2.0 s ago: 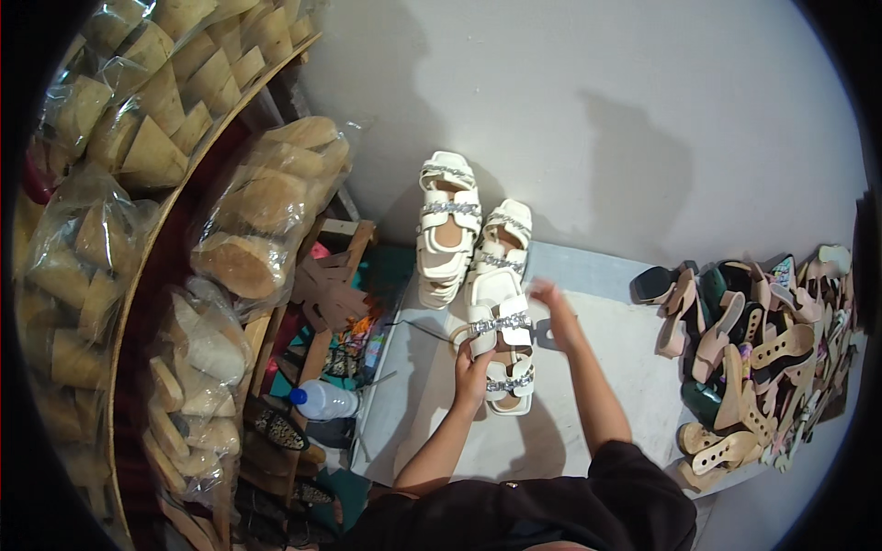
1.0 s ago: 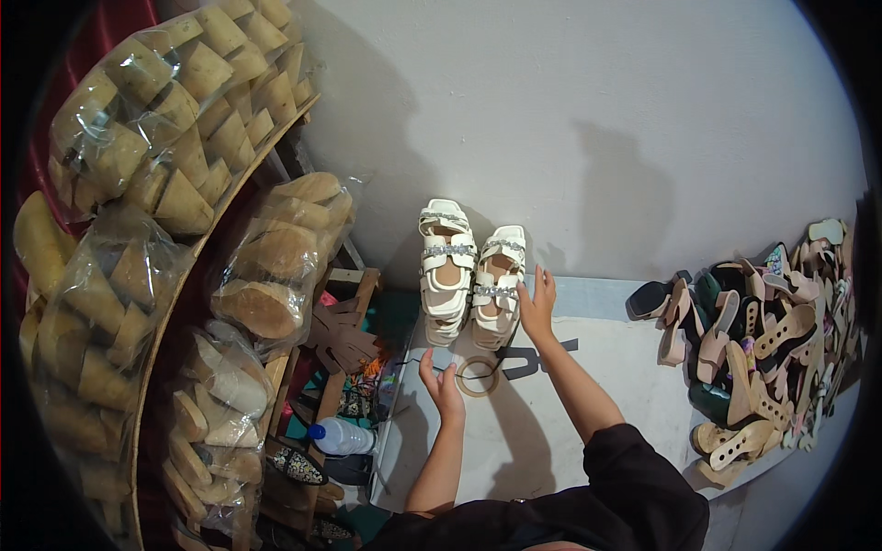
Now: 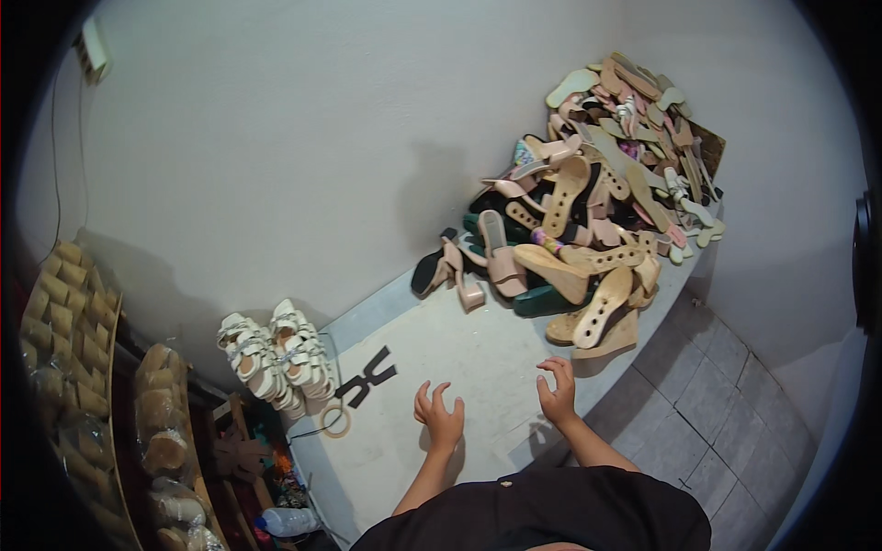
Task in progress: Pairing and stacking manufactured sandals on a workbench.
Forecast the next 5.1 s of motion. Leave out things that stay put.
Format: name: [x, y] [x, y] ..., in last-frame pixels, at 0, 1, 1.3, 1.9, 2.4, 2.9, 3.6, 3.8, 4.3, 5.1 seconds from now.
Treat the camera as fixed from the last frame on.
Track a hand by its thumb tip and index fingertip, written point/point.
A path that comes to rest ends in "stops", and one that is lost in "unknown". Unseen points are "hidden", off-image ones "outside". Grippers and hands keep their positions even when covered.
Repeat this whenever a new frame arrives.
pair of white sandals with jeweled straps: [678, 190] [678, 190] [678, 190] [671, 188] [670, 203] [666, 198] [642, 212] [657, 210] [663, 221] [613, 215]
pale gray-green sole: [700, 214] [700, 214] [700, 214] [700, 214] [700, 214] [690, 208] [695, 204] [700, 194] [700, 194] hidden
left hand: [460, 402]/[450, 387] [643, 283]/[635, 268] [668, 249]/[662, 236] [660, 231]/[654, 225] [671, 220]/[661, 214] [663, 213]/[651, 212] [642, 220]/[626, 219] [655, 222]/[636, 221] [673, 234]/[652, 232] [616, 235]/[603, 235]
right hand: [543, 380]/[542, 369] [680, 287]/[679, 278] [688, 269]/[686, 262] [679, 208]/[681, 197] [671, 216]/[670, 208] [685, 225]/[674, 205] [691, 231]/[681, 211] [688, 225]/[678, 203] [669, 255]/[651, 244] [624, 185]/[614, 181]

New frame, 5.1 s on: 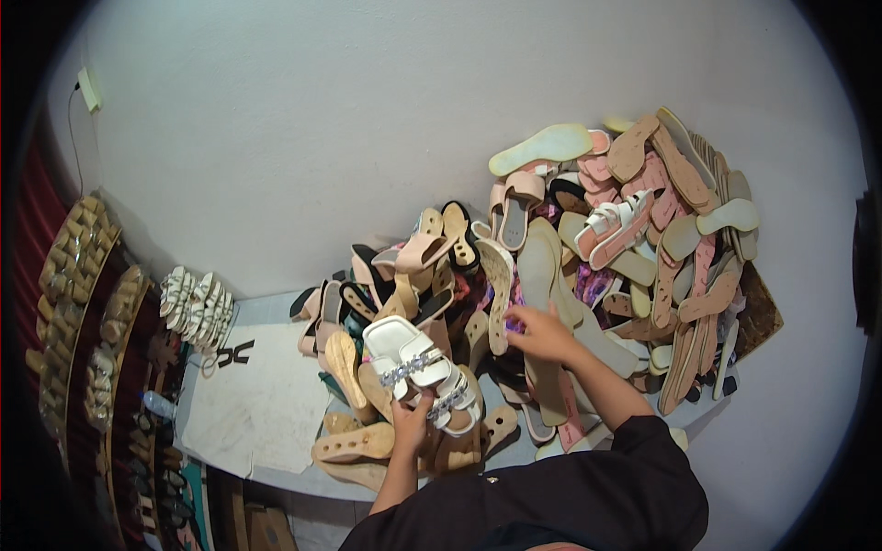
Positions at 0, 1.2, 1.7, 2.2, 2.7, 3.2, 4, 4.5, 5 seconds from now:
pair of white sandals with jeweled straps: [420, 375] [361, 369] [370, 378] [392, 376] [403, 369] [412, 374] [330, 441] [342, 488] [306, 510]
pale green sole with tan underside: [540, 147] [515, 114] [483, 237] stops
white slingback sandal with jeweled strap: hidden hidden [563, 148] [563, 153] [559, 131] [518, 196] [357, 417] [365, 458] [365, 448]
white slingback sandal with jeweled strap: hidden hidden [546, 148] [545, 155] [547, 133] [514, 277] [386, 494] [411, 520] [368, 510]
left hand: [428, 394]/[420, 381] [372, 391]/[353, 371] [385, 399]/[365, 378] [400, 399]/[385, 379] [407, 394]/[392, 372] [416, 395]/[403, 370] [355, 458]/[363, 441] [379, 498]/[351, 480] [329, 519]/[310, 503]
right hand: [507, 338]/[509, 322] [542, 145]/[545, 131] [506, 218]/[511, 207] [566, 162]/[563, 135] [587, 145]/[588, 131] [548, 248]/[551, 247] [435, 466]/[399, 442] [411, 484]/[398, 460] [362, 473]/[357, 469]

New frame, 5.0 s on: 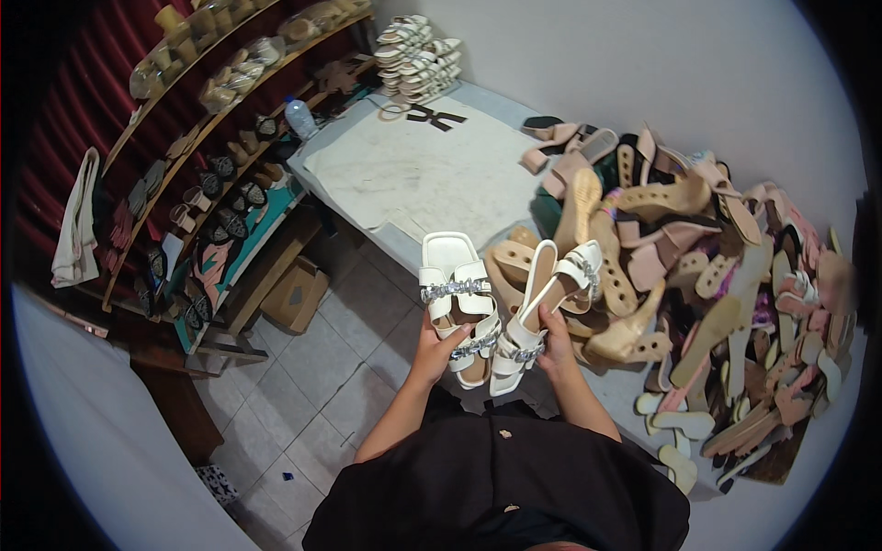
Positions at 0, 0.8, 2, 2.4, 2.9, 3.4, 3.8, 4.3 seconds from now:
pair of white sandals with jeweled straps: [459, 306] [349, 194] [419, 101] [437, 44] stops
white slingback sandal with jeweled strap: [566, 285] [458, 183] [435, 169] [436, 168] [437, 167] [438, 166] [443, 180] [446, 176]
white slingback sandal with jeweled strap: [520, 344] [442, 238] [437, 207] stops
left hand: [468, 329]/[451, 300] [355, 216]/[347, 194] [399, 110]/[405, 109] [402, 69]/[397, 56] [392, 91]/[388, 78] [415, 142]/[419, 122] [435, 77]/[443, 62] [427, 69]/[432, 55]
right hand: [540, 305]/[529, 298] [448, 214]/[465, 206] [408, 120]/[413, 122] [437, 57]/[446, 68] [435, 70]/[447, 83] [436, 203]/[480, 197] [435, 230]/[468, 227] [436, 227]/[461, 226]

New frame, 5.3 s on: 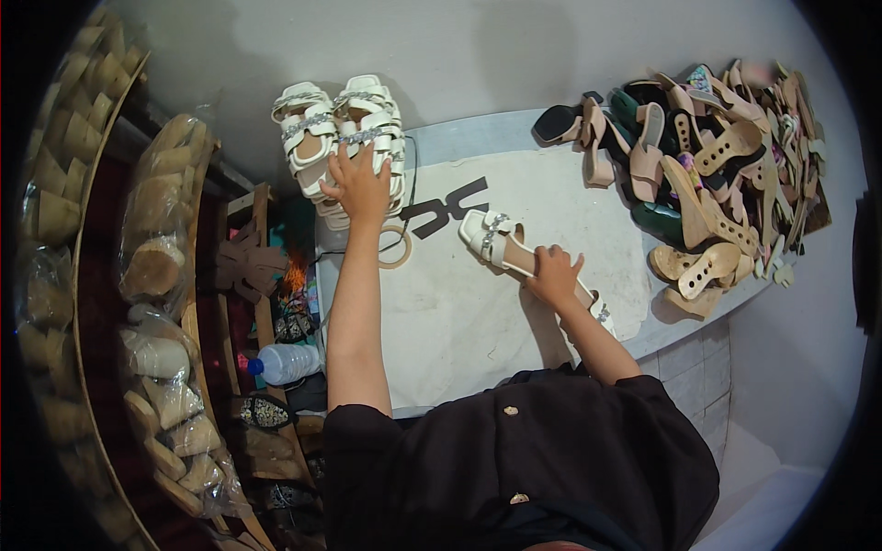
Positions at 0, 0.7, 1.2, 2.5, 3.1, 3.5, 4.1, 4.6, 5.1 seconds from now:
white slingback sandal with jeweled strap: [502, 247] [436, 208] [435, 212] [473, 223] [473, 223] [473, 223] [477, 223] [495, 241] [494, 255]
white slingback sandal with jeweled strap: [594, 309] [492, 293] [485, 287] [485, 287] [485, 287] [485, 287] [496, 290] [477, 321] [479, 322]
left hand: [386, 165]/[370, 147] [387, 172]/[369, 154] [386, 174]/[365, 155] [382, 178]/[357, 163] [329, 167]/[294, 160] [376, 237]/[336, 227] [498, 309]/[472, 277] [474, 348]/[467, 312] [503, 347]/[461, 301]
right hand: [535, 278]/[543, 256] [467, 254]/[479, 227] [447, 237]/[466, 203] [378, 140]/[386, 134] [381, 140]/[394, 126] [467, 195]/[455, 169] [492, 239]/[476, 208] [489, 247]/[494, 237] [510, 250]/[483, 213]

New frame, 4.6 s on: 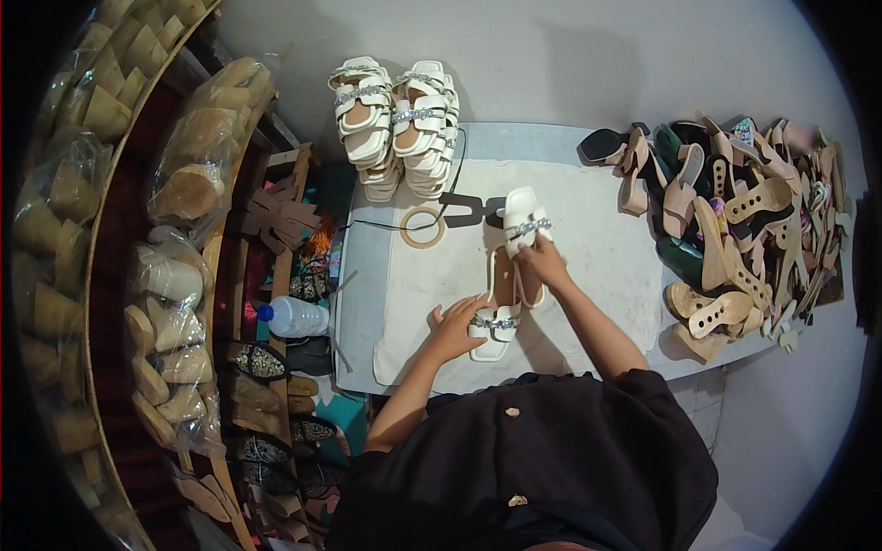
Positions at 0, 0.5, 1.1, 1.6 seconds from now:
white slingback sandal with jeweled strap: [526, 242] [523, 257] [528, 225] [501, 279]
left hand: [484, 341]/[485, 306] [513, 347]/[482, 294] stops
right hand: [520, 247]/[525, 240] [538, 257]/[520, 216] [538, 219]/[545, 192] [502, 295]/[513, 271]

